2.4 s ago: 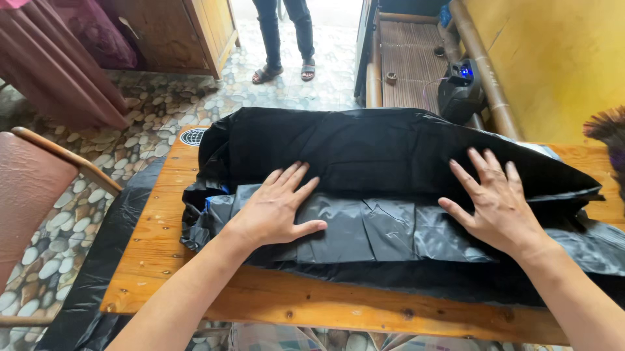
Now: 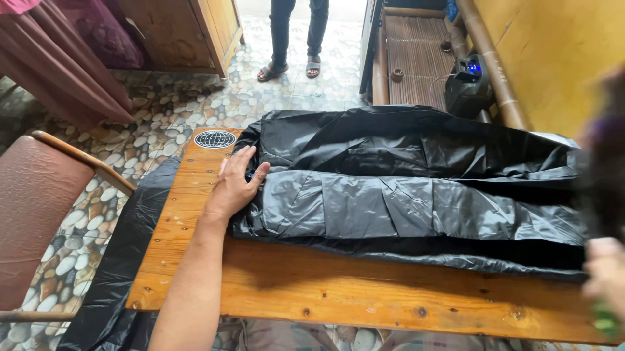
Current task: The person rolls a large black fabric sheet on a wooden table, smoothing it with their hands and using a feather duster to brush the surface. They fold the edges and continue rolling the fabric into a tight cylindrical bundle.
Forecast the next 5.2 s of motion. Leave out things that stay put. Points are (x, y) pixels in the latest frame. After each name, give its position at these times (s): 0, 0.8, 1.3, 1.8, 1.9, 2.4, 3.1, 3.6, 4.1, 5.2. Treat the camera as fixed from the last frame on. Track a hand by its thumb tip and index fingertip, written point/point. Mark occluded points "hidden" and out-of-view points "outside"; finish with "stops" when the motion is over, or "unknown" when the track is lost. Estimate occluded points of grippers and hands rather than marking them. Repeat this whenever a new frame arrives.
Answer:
black fabric sheet: (410, 195) (422, 189) (418, 186) (421, 190) (421, 190) (424, 186) (422, 178) (401, 175) (392, 159) (407, 170)
feather duster with green handle: (605, 200) (318, 218) (623, 226) (508, 145) (474, 127) (402, 245) (379, 230) (533, 220) outside (478, 233)
left hand: (267, 167)/(255, 149) (258, 164)/(252, 154) (337, 243)/(348, 198) (316, 230)/(334, 198) (309, 215)/(329, 192) (322, 157)/(319, 145) (324, 169)/(328, 164) (318, 182)/(319, 178) (356, 223)/(354, 176) (307, 170)/(307, 152)
right hand: (599, 241)/(586, 269) (370, 305)/(359, 269) (566, 303)/(566, 317) (516, 231)/(510, 246) (506, 223)/(498, 209) (468, 260)/(462, 249) (431, 235)/(436, 235) unknown

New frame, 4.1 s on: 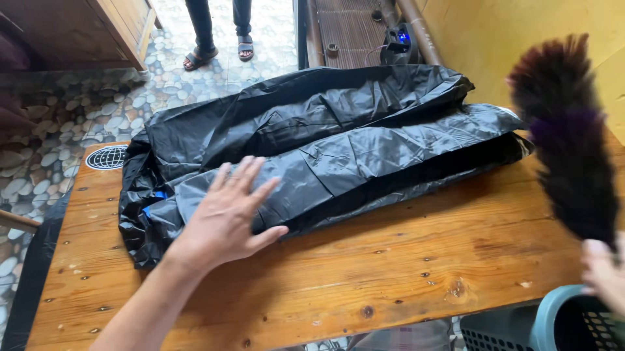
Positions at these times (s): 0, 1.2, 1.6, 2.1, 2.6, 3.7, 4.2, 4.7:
black fabric sheet: (317, 156) (338, 162) (334, 162) (335, 166) (337, 163) (352, 162) (354, 169) (367, 171)
feather duster with green handle: (576, 166) (420, 218) (394, 206) (270, 238) hidden (535, 196) (562, 196) (356, 210)
left hand: (289, 233)/(279, 181) (229, 180)/(227, 158) (192, 165)/(196, 154) (154, 153)/(168, 146) (188, 161)/(186, 154) (277, 126)/(277, 122) (300, 244)/(294, 209) (297, 254)/(295, 214)
right hand: (566, 242)/(571, 244) (400, 321)/(408, 287) (394, 310)/(399, 279) (316, 332)/(309, 288) unknown

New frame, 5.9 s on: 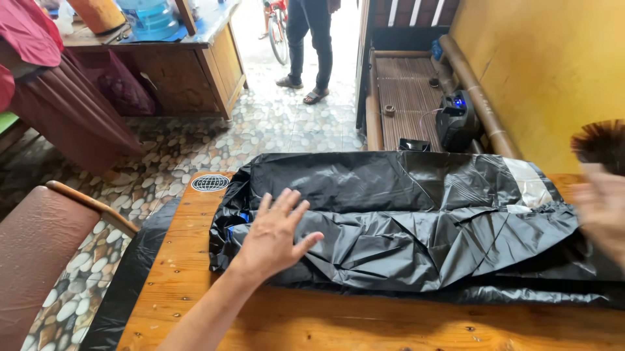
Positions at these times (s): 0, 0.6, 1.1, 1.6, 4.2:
black fabric sheet: (400, 224) (396, 241) (400, 240) (401, 240) (387, 248)
feather duster with green handle: (605, 154) (605, 154) (605, 154) (605, 154) (462, 204)
left hand: (323, 236)/(309, 202) (297, 226)/(282, 204) (301, 188)/(292, 171) (274, 169)/(262, 170) (282, 222)/(270, 195)
right hand: (583, 186)/(576, 164) (521, 231)/(529, 234) (430, 191)/(436, 172) (432, 172)/(439, 148) (469, 258)/(479, 254)

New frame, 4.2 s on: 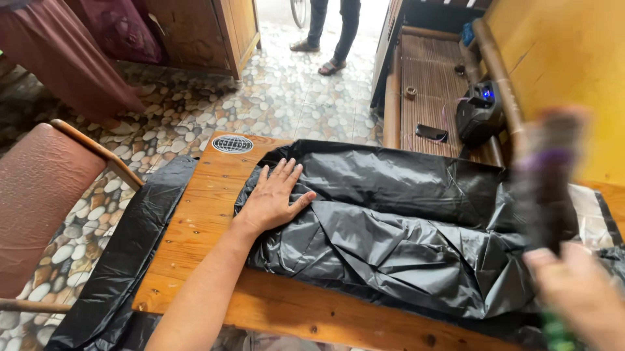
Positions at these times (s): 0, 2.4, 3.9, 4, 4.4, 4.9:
black fabric sheet: (420, 234) (427, 232) (452, 262) (447, 259) (434, 243) (429, 233)
feather duster with green handle: (545, 200) outside stops
left hand: (314, 196)/(300, 166) (302, 157)/(284, 134) (287, 269)/(277, 241) (300, 286)/(287, 235) (279, 254)/(295, 230) (369, 284)/(382, 211)
right hand: (512, 254)/(518, 251) (572, 183)/(599, 171) unknown

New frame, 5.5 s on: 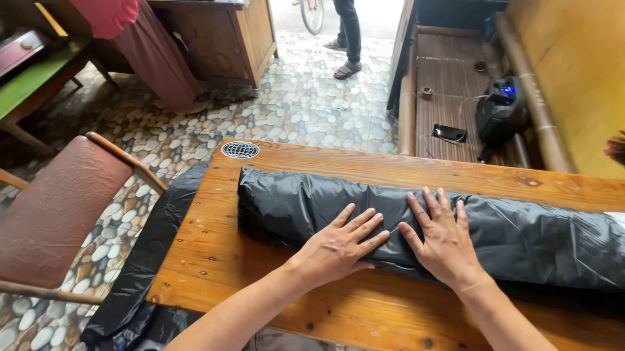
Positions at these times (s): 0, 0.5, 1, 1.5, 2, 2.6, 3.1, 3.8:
black fabric sheet: (420, 229) (415, 230) (425, 232) (425, 235) (418, 231) (413, 234) (422, 234) (439, 238)
left hand: (375, 269)/(388, 233) (355, 219)/(330, 175) (337, 209)/(309, 171) (309, 206)/(283, 175) (305, 203)/(283, 174) (305, 203)/(283, 177) (346, 214)/(337, 183) (308, 201)/(291, 176)
right hand: (402, 225)/(412, 195) (406, 226)/(416, 195) (531, 219)/(566, 210) (545, 223)/(574, 217) (515, 212)/(540, 200) (329, 218)/(346, 187) (336, 218)/(345, 188) (342, 216)/(358, 191)

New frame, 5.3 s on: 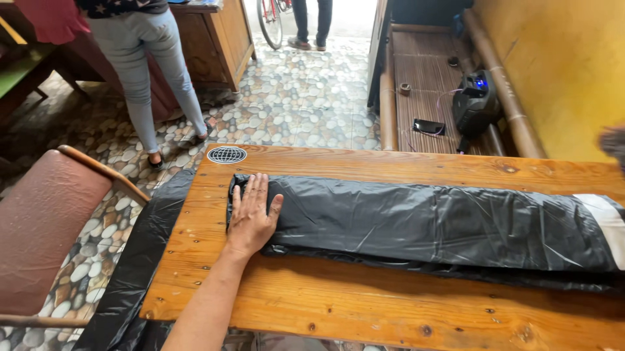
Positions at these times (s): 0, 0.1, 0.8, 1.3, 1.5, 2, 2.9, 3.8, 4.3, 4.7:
feather duster with green handle: (615, 146) (586, 161) (518, 196) outside outside stops
left hand: (283, 197)/(267, 177) (283, 197)/(267, 175) (283, 199)/(254, 170) (292, 201)/(282, 174) (359, 246)/(359, 192) (422, 273)/(431, 237) (448, 263)/(453, 248) (499, 274)/(506, 242) (507, 250)/(514, 249) (500, 256)/(508, 253)

